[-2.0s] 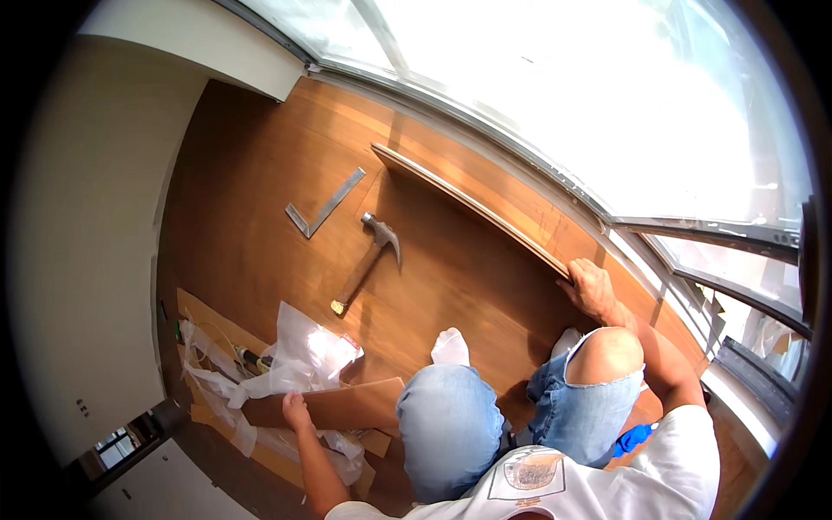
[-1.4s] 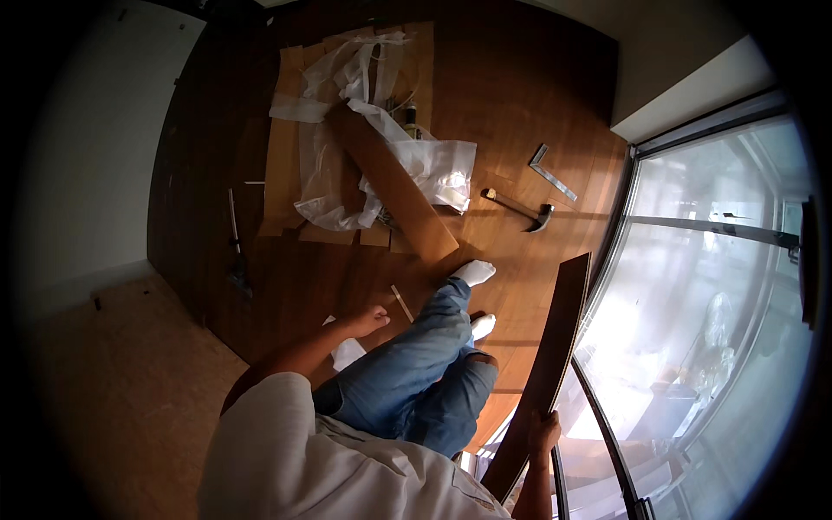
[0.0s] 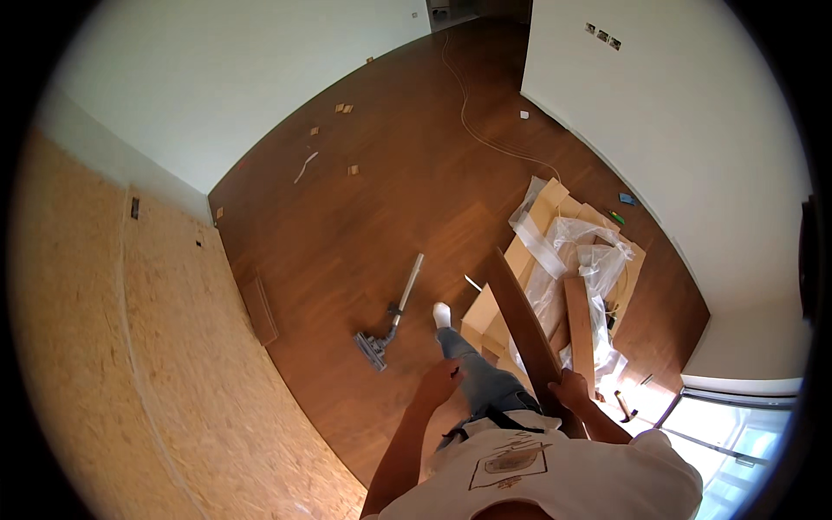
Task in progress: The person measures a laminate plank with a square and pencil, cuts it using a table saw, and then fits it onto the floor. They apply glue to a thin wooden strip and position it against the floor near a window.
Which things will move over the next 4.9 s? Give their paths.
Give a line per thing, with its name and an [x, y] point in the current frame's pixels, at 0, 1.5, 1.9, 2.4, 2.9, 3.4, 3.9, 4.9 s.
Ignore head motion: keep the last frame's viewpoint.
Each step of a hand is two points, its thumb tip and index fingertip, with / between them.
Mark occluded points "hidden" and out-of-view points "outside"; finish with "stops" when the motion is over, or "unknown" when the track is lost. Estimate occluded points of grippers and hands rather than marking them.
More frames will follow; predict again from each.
wide brown laminate plank: [530, 341] [383, 90] [402, 61] [419, 37] [431, 12] [433, 5] outside outside
left hand: [461, 374]/[456, 362] [362, 87]/[358, 100] [382, 65]/[382, 75] [405, 35]/[409, 43] [423, 11]/[430, 15] [428, 3]/[435, 7] outside outside
right hand: [548, 385]/[561, 379] [481, 85]/[481, 89] [491, 42]/[490, 45] [493, 45]/[492, 46] [515, 3]/[515, 4] [496, 10]/[496, 11] outside outside

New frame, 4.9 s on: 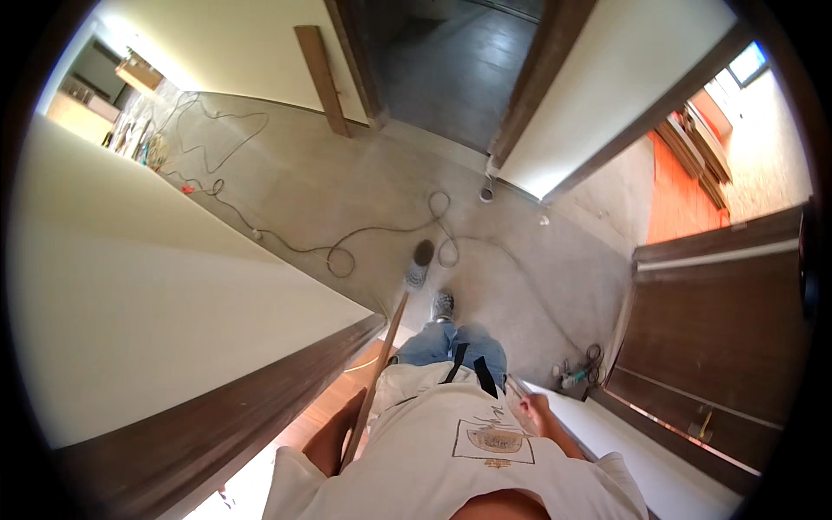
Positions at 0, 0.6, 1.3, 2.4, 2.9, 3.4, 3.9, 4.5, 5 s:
wide brown laminate plank: [377, 377] [389, 328] [324, 243] [189, 148] [161, 146] [150, 137] [142, 132] [133, 119] [123, 119]
left hand: [362, 385]/[377, 393] [370, 339]/[388, 344] [309, 252]/[329, 251] [182, 151]/[193, 150] [157, 149]/[165, 147] [146, 141]/[153, 137] [141, 136]/[144, 130] [131, 121]/[135, 116] [120, 124]/[123, 119]
right hand: [524, 394]/[522, 398] [496, 256]/[501, 266] [382, 102]/[390, 105] [234, 78]/[237, 80] [208, 74]/[210, 76] [171, 77]/[173, 78] [166, 78]/[167, 79] [141, 84]/[142, 85] [110, 111]/[113, 111]

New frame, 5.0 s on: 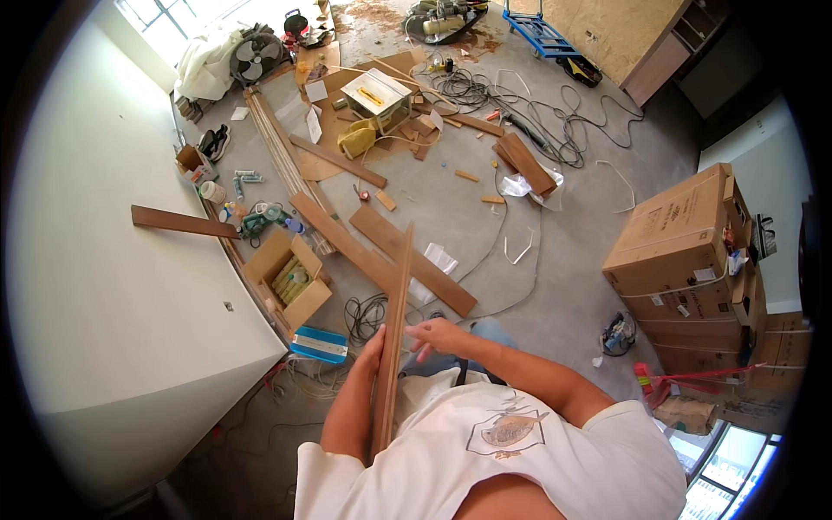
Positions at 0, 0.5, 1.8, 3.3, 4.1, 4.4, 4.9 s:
wide brown laminate plank: [393, 341] [438, 216] [351, 89] [334, 80] stops
left hand: [383, 322]/[399, 332] [413, 229]/[400, 245] [358, 107]/[360, 124] [337, 90]/[334, 102] stops
right hand: [411, 330]/[413, 339] [454, 207]/[448, 213] [446, 98]/[442, 103] [356, 74]/[354, 75] [359, 91]/[356, 90] stops

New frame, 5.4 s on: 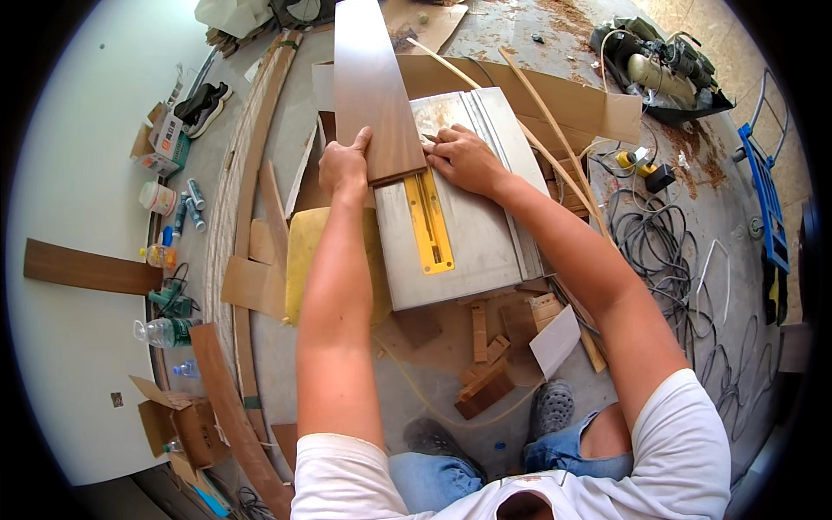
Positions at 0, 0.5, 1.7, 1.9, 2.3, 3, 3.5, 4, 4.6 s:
wide brown laminate plank: [374, 88] [376, 93] [379, 109] [378, 112] [379, 121] [381, 139] [383, 154] [380, 170] [387, 188]
short pencil: [432, 138] [433, 143] [439, 167] [440, 172] [444, 183] [451, 197] [460, 186] [464, 183] [519, 231]
left hand: [370, 132]/[347, 155] [372, 136]/[348, 159] [375, 157]/[348, 181] [375, 162]/[348, 186] [376, 170]/[348, 197] [381, 197]/[350, 218] [382, 213]/[354, 231] [384, 232]/[358, 250] [387, 257]/[360, 271]
right hand: [433, 156]/[426, 148] [435, 162]/[428, 153] [442, 188]/[435, 178] [442, 194]/[435, 185] [447, 204]/[437, 193] [453, 222]/[448, 218] [456, 212]/[451, 209] [460, 207]/[451, 203] [499, 241]/[499, 207]

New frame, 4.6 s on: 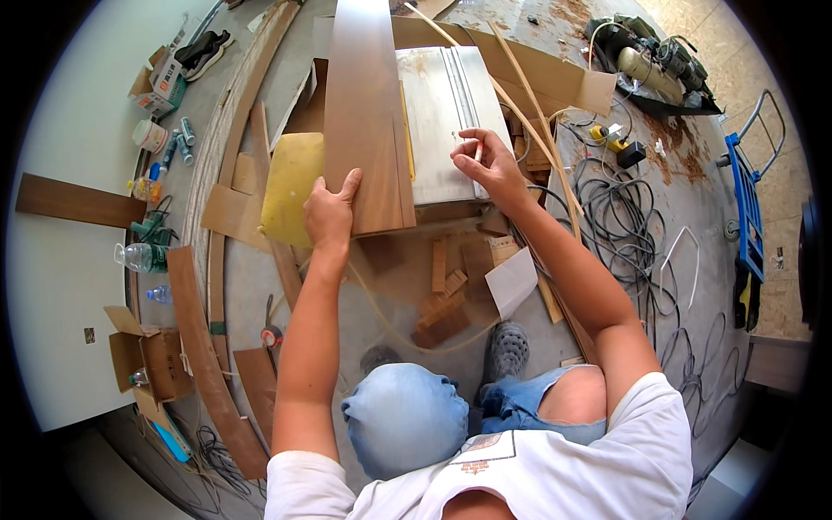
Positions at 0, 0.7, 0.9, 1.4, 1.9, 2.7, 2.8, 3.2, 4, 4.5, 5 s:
wide brown laminate plank: [367, 114] [370, 120] [365, 122] [364, 126] [368, 141] [371, 168] [370, 172] [371, 190] [372, 217] [371, 234] [372, 251]
left hand: [359, 171]/[334, 187] [362, 194]/[337, 206] [360, 203]/[334, 213] [360, 206]/[332, 217] [369, 224]/[340, 235] [371, 272]/[341, 272] [368, 279]/[340, 279] [370, 306]/[347, 304] [376, 351]/[346, 341] [379, 382]/[352, 371] [383, 403]/[356, 391]
right hand: [457, 159]/[462, 136] [517, 234]/[501, 230] [497, 222]/[474, 218] [395, 217]/[402, 228] [399, 238]/[410, 245] [397, 224]/[406, 230] [393, 230]/[403, 236] [398, 242]/[409, 250] [399, 219]/[414, 228] [399, 253]/[412, 261] [397, 233]/[408, 244]

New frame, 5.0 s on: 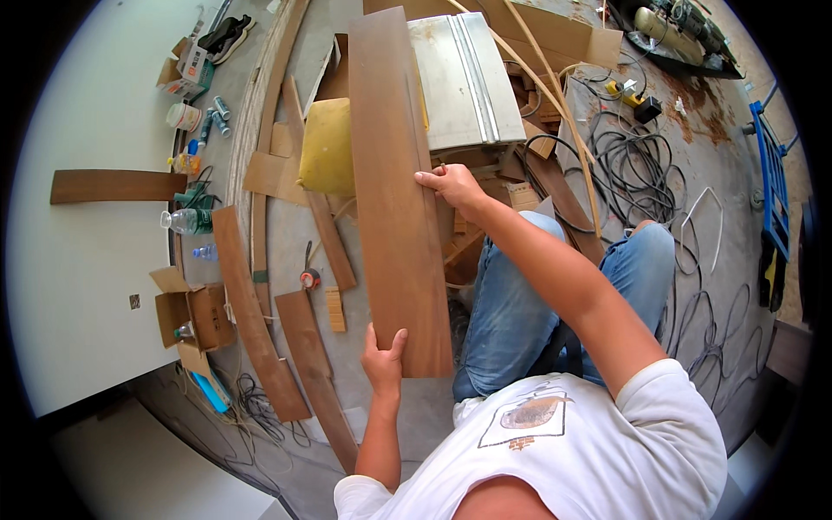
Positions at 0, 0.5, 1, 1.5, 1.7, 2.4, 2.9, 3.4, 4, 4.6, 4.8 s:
wide brown laminate plank: [394, 191] [394, 211] [393, 224] [396, 235] [396, 240] [399, 247] [399, 249] [401, 258] [313, 274] [303, 266] [296, 249]
narrow brown laminate strip: hidden hidden hidden hidden hidden hidden hidden hidden [424, 211] [374, 197] [369, 173]
left hand: [405, 328]/[381, 318] [410, 359]/[385, 350] [415, 380]/[388, 370] [416, 401]/[391, 392] [418, 407]/[393, 398] [422, 424]/[398, 415] [422, 431]/[395, 421] [420, 431]/[402, 428] [338, 393]/[356, 398] [315, 351]/[323, 356] [311, 323]/[305, 321]
right hand: [415, 175]/[426, 185] [418, 204]/[433, 215] [416, 194]/[424, 203] [423, 225]/[433, 235] [423, 235]/[438, 247] [426, 260]/[452, 271] [427, 269]/[447, 281] [430, 271]/[448, 282] [415, 185]/[413, 195] [366, 201]/[372, 209] [355, 201]/[364, 201]

